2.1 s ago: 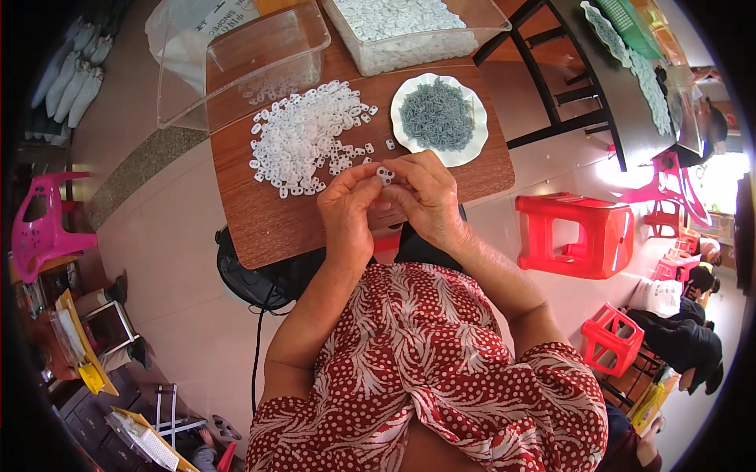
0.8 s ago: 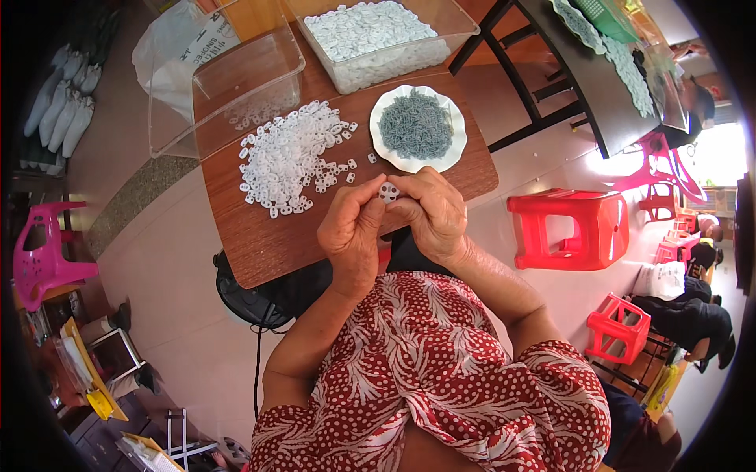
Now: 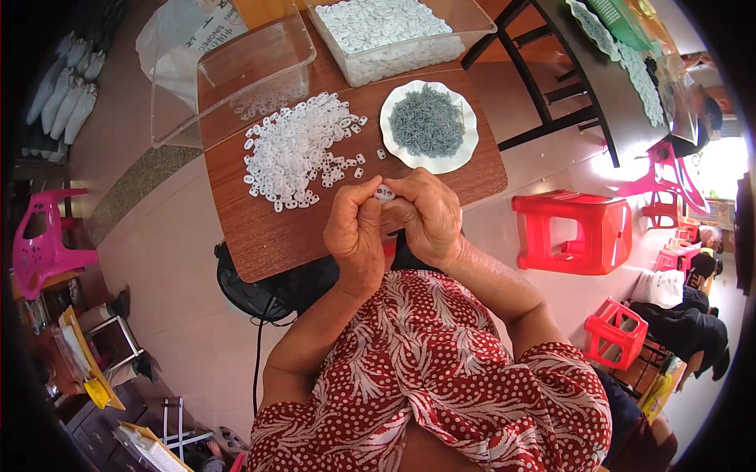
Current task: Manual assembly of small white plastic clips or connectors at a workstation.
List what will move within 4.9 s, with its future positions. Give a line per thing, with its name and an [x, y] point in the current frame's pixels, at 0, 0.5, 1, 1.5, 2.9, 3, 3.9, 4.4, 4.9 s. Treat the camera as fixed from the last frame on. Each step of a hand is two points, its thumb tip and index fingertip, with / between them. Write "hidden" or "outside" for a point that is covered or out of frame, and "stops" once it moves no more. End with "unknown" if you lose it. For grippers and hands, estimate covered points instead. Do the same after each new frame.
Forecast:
white plastic clip assembly: [384, 192] [379, 189] [371, 190] [363, 194] hidden hidden hidden hidden hidden
small white plastic clip insert: hidden hidden hidden hidden hidden hidden [361, 193] [357, 184] [339, 180]
tiny gray metal spring: hidden hidden hidden hidden hidden hidden hidden [404, 160] [364, 175]
left hand: [376, 199]/[378, 181] [367, 192]/[372, 180] [358, 192]/[363, 181] [351, 198]/[352, 182] [351, 184]/[349, 181] [353, 189]/[351, 186] [360, 194]/[359, 190] [356, 184]/[355, 183] [341, 181]/[339, 177]
right hand: [385, 203]/[392, 183] [379, 198]/[384, 178] [371, 197]/[378, 178] [370, 195]/[371, 183] [406, 161]/[408, 151] [399, 163]/[403, 154] [398, 154]/[400, 152] [401, 148]/[402, 150] [365, 160]/[365, 165]

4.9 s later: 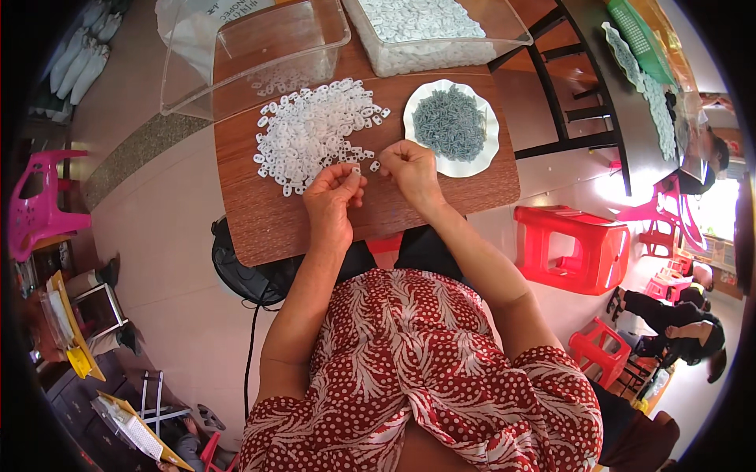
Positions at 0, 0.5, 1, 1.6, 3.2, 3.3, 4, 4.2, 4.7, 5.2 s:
small white plastic clip insert: [356, 171] [357, 174] [367, 174] [374, 179] [372, 187] [373, 187] [368, 187] [367, 186] [366, 187] [362, 194]
tiny gray metal spring: [380, 169] [372, 169] [377, 174] [381, 178] [378, 185] [378, 185] [376, 185] [374, 185] [373, 186] hidden
left hand: [357, 172]/[356, 168] [355, 174]/[356, 171] [366, 176]/[369, 174] [369, 179]/[372, 171] [377, 188]/[379, 188] [376, 189]/[378, 188] [369, 189]/[372, 183] [368, 189]/[371, 182] [368, 193]/[369, 182] [367, 194]/[368, 190]
right hand: [384, 154]/[383, 159] [380, 163]/[378, 167] [387, 173]/[385, 174] [393, 175]/[390, 178] [388, 186]/[386, 190] [388, 186]/[385, 191] [384, 184]/[379, 181] [383, 187]/[377, 182] [381, 188]/[378, 187] [373, 192]/[375, 192]

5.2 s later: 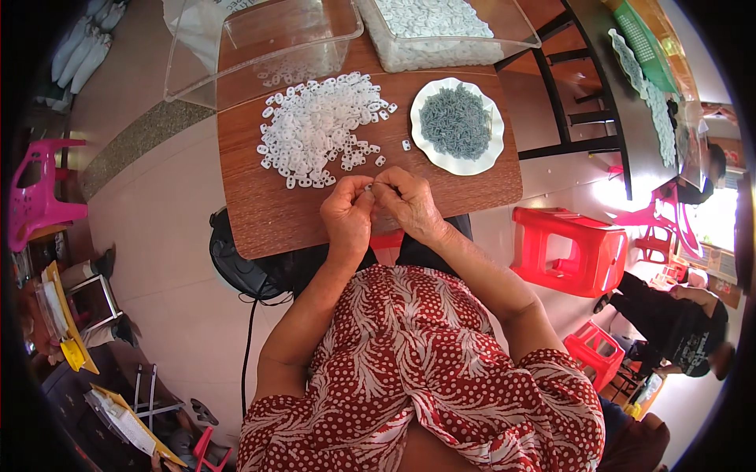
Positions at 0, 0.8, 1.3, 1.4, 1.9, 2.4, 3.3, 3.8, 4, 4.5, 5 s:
small white plastic clip insert: [367, 189] [342, 177] [365, 171] [367, 172] [373, 177] [369, 178] [373, 174] [380, 170] stops
left hand: [372, 189]/[373, 185] [343, 179]/[343, 172] [366, 172]/[368, 159] [369, 174]/[373, 161] [377, 179]/[378, 167] [371, 181]/[373, 171] [375, 178]/[374, 160] [376, 178]/[378, 160] [375, 177]/[377, 162] [381, 180]/[381, 161] [378, 173]/[381, 157]
right hand: [378, 187]/[381, 187] [365, 118]/[374, 114] [390, 155]/[383, 153] [390, 156]/[383, 155] [393, 161]/[387, 156] [389, 165]/[385, 161] [387, 180]/[382, 165] [391, 185]/[389, 162] [393, 183]/[391, 162] stops

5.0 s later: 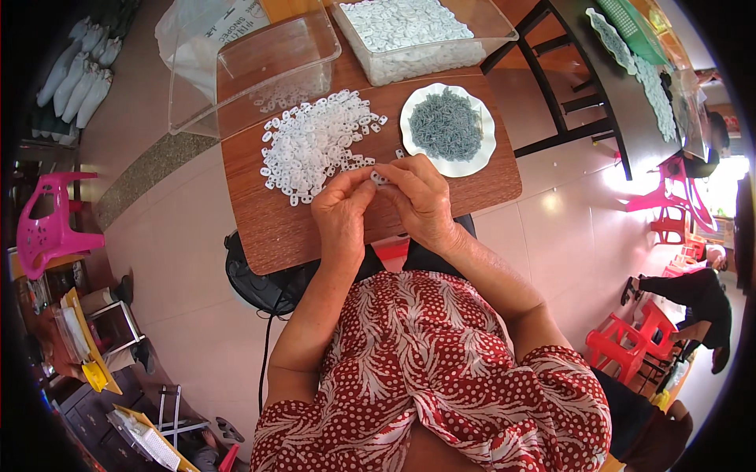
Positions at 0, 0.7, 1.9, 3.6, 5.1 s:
small white plastic clip insert: [399, 153] [399, 153] [399, 153] [399, 153] [351, 195]
left hand: [371, 183]/[372, 168] [373, 183]/[373, 165] [369, 192]/[367, 178] [388, 163]/[387, 156] [354, 195]/[354, 191]
right hand: [388, 186]/[382, 168] [388, 186]/[385, 165] [381, 198]/[384, 175] [449, 4]/outside [434, 162]/[433, 154]

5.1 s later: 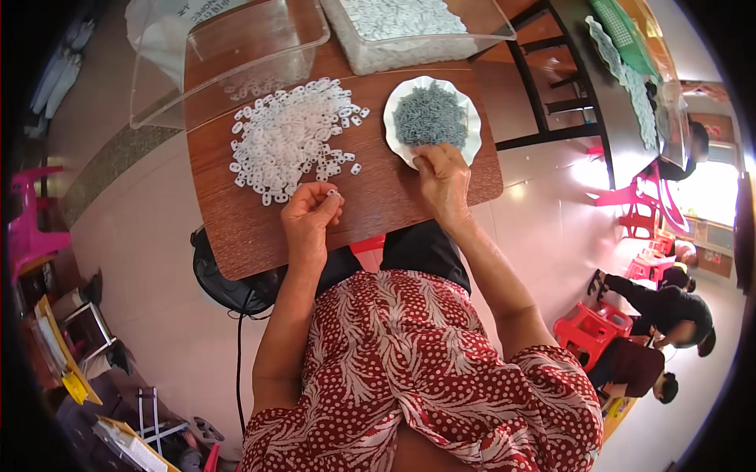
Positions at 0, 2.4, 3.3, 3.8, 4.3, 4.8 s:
small white plastic clip insert: [333, 194] [354, 202] [354, 200] [359, 204] stops
left hand: [335, 193]/[335, 188] [354, 201]/[353, 199] [355, 200]/[354, 197] [359, 201]/[360, 197] stops
right hand: [420, 159]/[420, 151] [417, 171]/[421, 163] [419, 161]/[423, 160] [377, 199]/[374, 194] [376, 203]/[373, 198] [374, 204]/[371, 200]

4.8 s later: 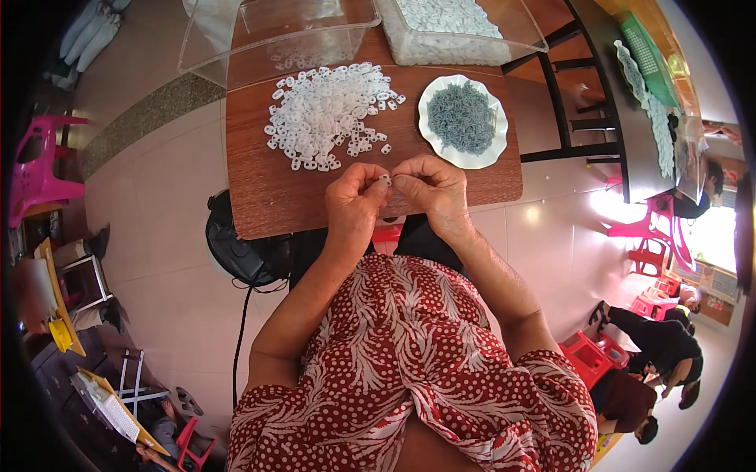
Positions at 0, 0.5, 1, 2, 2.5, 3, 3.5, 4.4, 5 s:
small white plastic clip insert: [385, 179] [382, 179] [374, 177] [350, 173] [343, 162] [373, 147] [384, 147] [396, 147] [398, 151]
white oval plastic clip housing: hidden hidden hidden hidden [365, 127] [380, 139] [388, 137] [401, 141] [407, 150]
left hand: [386, 179]/[388, 177] [380, 182]/[382, 179] [373, 179]/[377, 175] [350, 174]/[352, 170] [345, 162]/[346, 157] [371, 148]/[374, 146] [382, 149]/[383, 147] [393, 151]/[394, 149] [404, 155]/[405, 139]
right hand: [399, 180]/[397, 176] [392, 181]/[391, 179] [387, 179]/[383, 177] [360, 124]/[350, 116] [366, 133]/[366, 123] [394, 140]/[387, 134] [400, 138]/[396, 132] [410, 143]/[408, 135] [418, 153]/[416, 146]

